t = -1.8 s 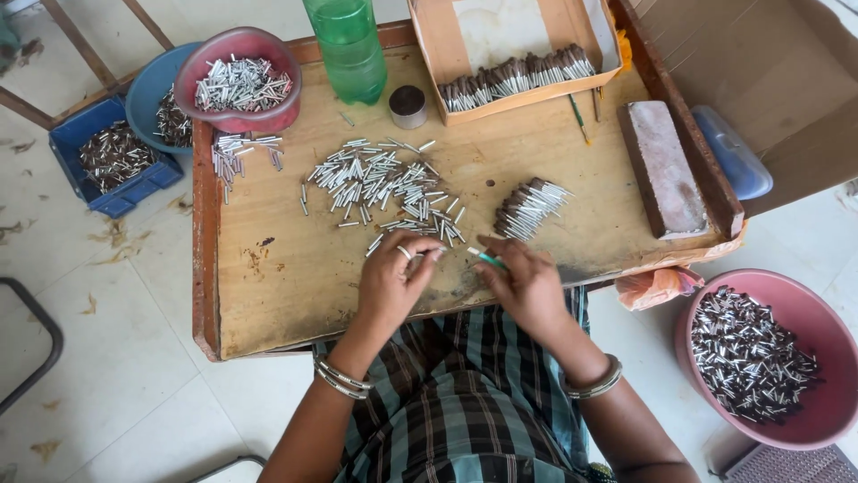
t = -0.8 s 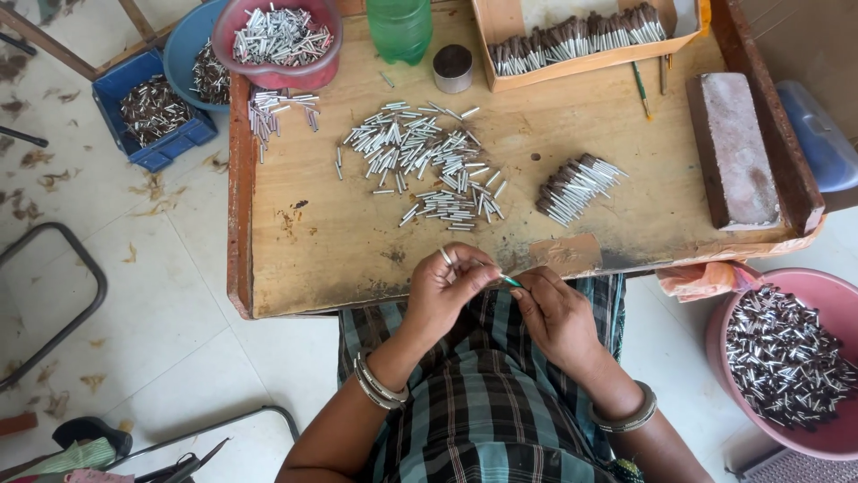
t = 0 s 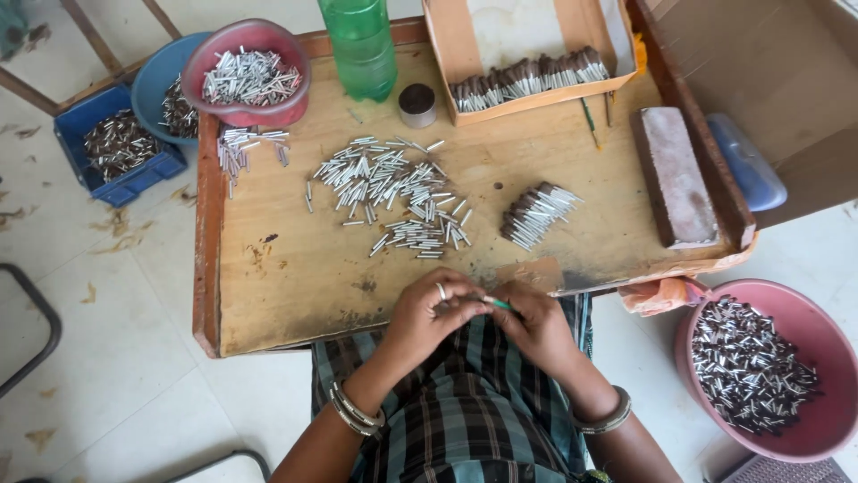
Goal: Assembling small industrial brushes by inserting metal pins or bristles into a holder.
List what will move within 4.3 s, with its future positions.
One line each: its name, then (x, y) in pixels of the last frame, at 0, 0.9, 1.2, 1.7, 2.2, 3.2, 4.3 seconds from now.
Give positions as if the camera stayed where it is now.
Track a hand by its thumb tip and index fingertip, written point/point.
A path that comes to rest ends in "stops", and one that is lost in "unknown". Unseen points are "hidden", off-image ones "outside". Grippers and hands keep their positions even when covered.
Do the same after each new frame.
green-handled pin tool: (500, 305) (479, 309) (478, 307) (497, 316) (502, 299) (479, 305) (506, 324)
metal ferrule with brown bristles: hidden (444, 296) (452, 294) (451, 303) (475, 298) hidden hidden
metal ferrule with brown bristles: hidden hidden hidden hidden hidden (443, 287) (475, 313)
left hand: (477, 309)/(477, 295) (445, 296)/(437, 292) (452, 296)/(453, 291) (463, 309)/(453, 308) (472, 304)/(469, 292) (450, 294)/(442, 290) (481, 324)/(477, 318)
right hand: (491, 310)/(496, 300) (469, 321)/(477, 303) (483, 317)/(486, 306) (488, 329)/(492, 315) (490, 310)/(494, 303) (482, 315)/(485, 302) (482, 335)/(486, 325)

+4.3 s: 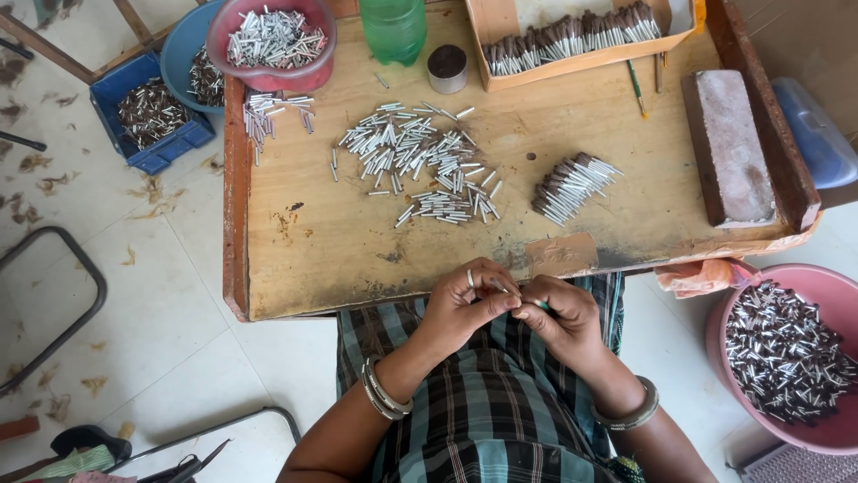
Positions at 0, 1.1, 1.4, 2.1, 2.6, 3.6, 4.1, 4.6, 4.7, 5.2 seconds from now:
green-handled pin tool: (539, 305) (589, 183) (519, 257) (511, 288) (525, 298) (545, 222) (506, 287) (505, 284) (509, 287) (549, 293)
metal ferrule with brown bristles: hidden (448, 220) (472, 244) (482, 273) (480, 278) hidden hidden hidden hidden hidden
metal ferrule with brown bristles: hidden hidden hidden hidden hidden (460, 244) (469, 267) (481, 270) (486, 273) (513, 289)
left hand: (513, 303)/(508, 296) (450, 224)/(440, 217) (476, 244)/(468, 238) (481, 274)/(483, 268) (493, 285)/(481, 283) (462, 244)/(458, 241) (475, 271)/(467, 264) (486, 274)/(484, 269) (492, 279)/(486, 275) (515, 299)/(520, 288)
right hand: (513, 315)/(518, 305) (583, 188)/(594, 187) (518, 259)/(525, 252) (514, 295)/(518, 286) (516, 306)/(518, 295) (537, 231)/(546, 221) (506, 294)/(509, 278) (509, 293)/(513, 285) (511, 295)/(512, 287) (521, 306)/(515, 293)

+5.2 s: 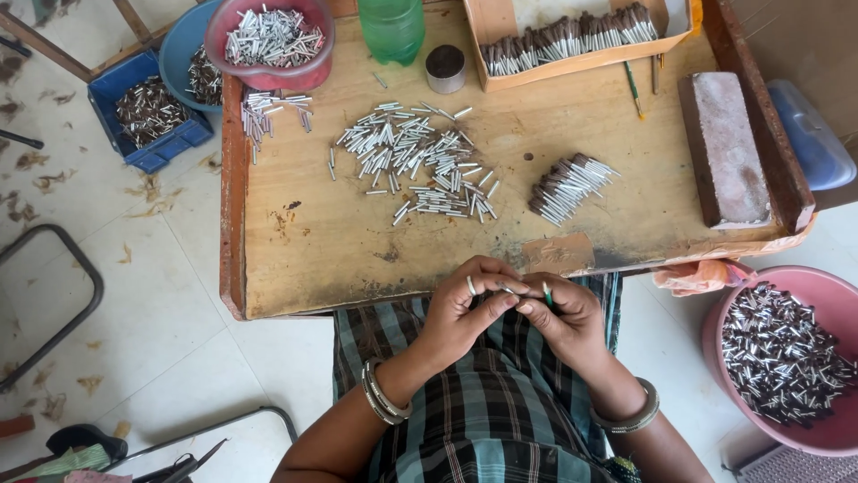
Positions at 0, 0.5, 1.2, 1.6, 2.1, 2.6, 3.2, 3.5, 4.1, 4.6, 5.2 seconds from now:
green-handled pin tool: (548, 295) (545, 307) (537, 307) (555, 256) (565, 204) (502, 277) (504, 287) (528, 300) (579, 198) (514, 288) (507, 284)
metal ferrule with brown bristles: (512, 291) (506, 304) (506, 301) (530, 248) hidden hidden hidden hidden hidden hidden hidden
metal ferrule with brown bristles: hidden hidden hidden hidden (436, 227) (478, 264) (482, 273) (499, 291) hidden hidden hidden
metal ferrule with brown bristles: hidden hidden hidden hidden hidden hidden hidden hidden (473, 261) (484, 275) (481, 270)
left hand: (513, 301)/(519, 290) (496, 304)/(501, 298) (500, 300)/(505, 291) (469, 251)/(465, 233) (447, 234)/(439, 230) (477, 273)/(472, 266) (490, 281)/(485, 276) (499, 297)/(492, 292) (474, 264)/(463, 256) (480, 276)/(482, 270) (477, 270)/(479, 265)
right hand: (520, 308)/(514, 295) (515, 314)/(519, 316) (511, 311)/(513, 304) (531, 266)/(539, 262) (562, 209)/(566, 196) (500, 287)/(500, 271) (509, 297)/(513, 287) (507, 315)/(510, 298) (569, 201)/(582, 202) (498, 289)/(497, 279) (512, 294)/(514, 283)

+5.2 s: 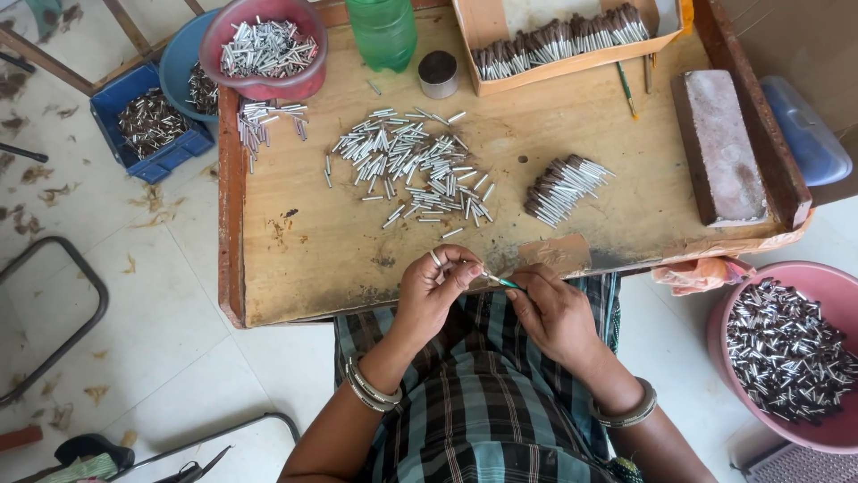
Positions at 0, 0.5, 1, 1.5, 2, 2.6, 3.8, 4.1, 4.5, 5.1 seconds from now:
green-handled pin tool: (505, 282) (522, 296) (525, 277) (512, 251) (502, 278) (514, 292) (514, 285) (509, 281) (507, 283) (531, 312)
metal ferrule with brown bristles: (479, 268) (479, 278) (503, 271) hidden hidden hidden hidden hidden hidden hidden
metal ferrule with brown bristles: (452, 233) (452, 233) (452, 233) (474, 245) (468, 263) (476, 274) hidden hidden hidden hidden
left hand: (475, 268)/(477, 263) (492, 285)/(485, 281) (502, 278)/(501, 263) (477, 253)/(473, 248) (468, 264)/(464, 258) (486, 277)/(472, 277) (484, 275)/(484, 264) (479, 267)/(471, 261) (485, 273)/(484, 265) (491, 273)/(496, 276)
right hand: (510, 292)/(513, 281) (514, 308)/(517, 293) (513, 284)/(518, 278) (498, 255)/(500, 241) (504, 288)/(509, 278) (510, 302)/(515, 291) (495, 287)/(495, 274) (506, 293)/(512, 278) (509, 291)/(514, 283) (514, 315)/(516, 310)

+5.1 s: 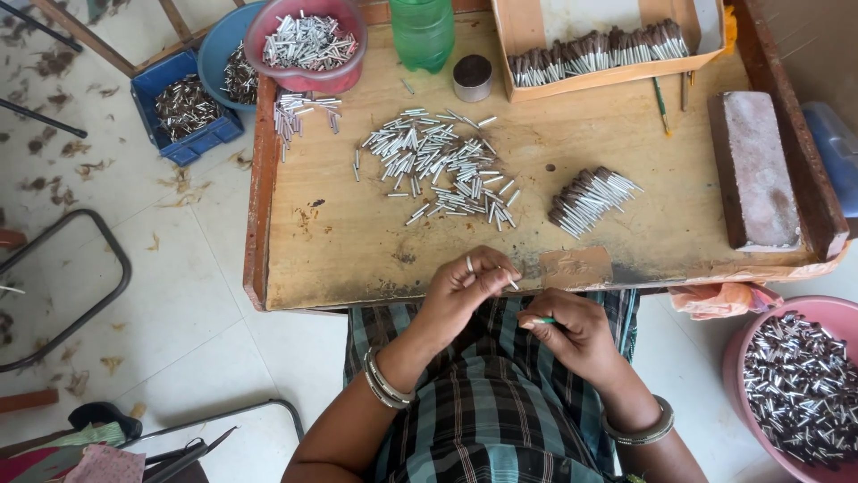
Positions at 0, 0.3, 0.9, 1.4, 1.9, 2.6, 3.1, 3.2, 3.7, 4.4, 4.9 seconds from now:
green-handled pin tool: (543, 321) (555, 260) (568, 218) (523, 285) (523, 288) (551, 329) (596, 199) (591, 197) (515, 285) (519, 290) (536, 314)
metal ferrule with brown bristles: (511, 282) (539, 250) hidden hidden hidden hidden hidden hidden hidden hidden hidden
metal ferrule with brown bristles: hidden hidden (465, 215) (489, 264) (498, 271) (527, 302) hidden hidden hidden hidden hidden
metal ferrule with brown bristles: hidden hidden hidden hidden hidden hidden hidden (441, 212) (480, 266) (497, 274) (508, 278)
left hand: (506, 278)/(511, 281) (464, 241)/(463, 231) (471, 216)/(462, 212) (492, 270)/(485, 262) (498, 271)/(496, 263) (520, 296)/(528, 297) (440, 214)/(431, 204) (444, 217)/(434, 213) (485, 270)/(479, 262) (504, 281)/(495, 276) (508, 281)/(510, 282)
right hand: (526, 322)/(527, 317) (545, 265)/(550, 260) (558, 219)/(561, 203) (519, 294)/(526, 277) (526, 296)/(531, 288) (522, 332)/(530, 323) (586, 201)/(598, 202) (580, 203)/(594, 200) (509, 294)/(513, 276) (520, 298)/(523, 288) (517, 323)/(521, 319)

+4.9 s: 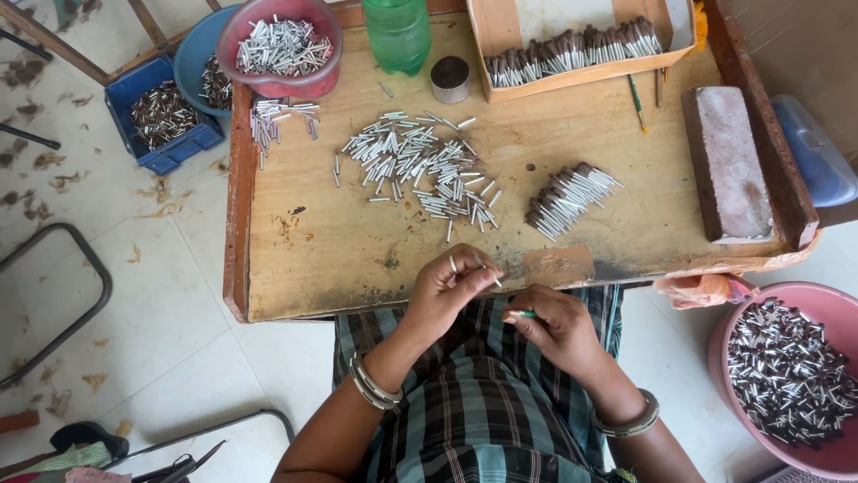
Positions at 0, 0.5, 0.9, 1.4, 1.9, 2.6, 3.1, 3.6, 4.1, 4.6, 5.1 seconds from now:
green-handled pin tool: (524, 314) (565, 205) (506, 282) (501, 281) (522, 291) (581, 195) (509, 274) (502, 281) (502, 286) (528, 300) (532, 266)
metal ferrule with brown bristles: hidden (441, 230) (483, 270) (476, 267) (489, 281) hidden hidden hidden hidden hidden hidden
metal ferrule with brown bristles: hidden hidden hidden hidden hidden hidden (481, 261) (474, 263) (475, 270) (503, 291) (517, 258)
left hand: (495, 282)/(497, 283) (444, 232)/(433, 231) (485, 276)/(482, 267) (475, 268)/(476, 264) (495, 291)/(482, 289) (425, 205)/(421, 200) (488, 272)/(485, 265) (474, 264)/(474, 261) (474, 274)/(476, 268) (502, 297)/(493, 294) (468, 258)/(462, 245)
right hand: (506, 324)/(509, 320) (559, 213)/(570, 210) (496, 287)/(497, 272) (505, 293)/(510, 283) (505, 313)/(510, 293) (574, 197)/(585, 197) (495, 275)/(495, 265) (508, 291)/(511, 280) (508, 296)/(513, 288) (509, 318)/(512, 307) (522, 270)/(528, 264)

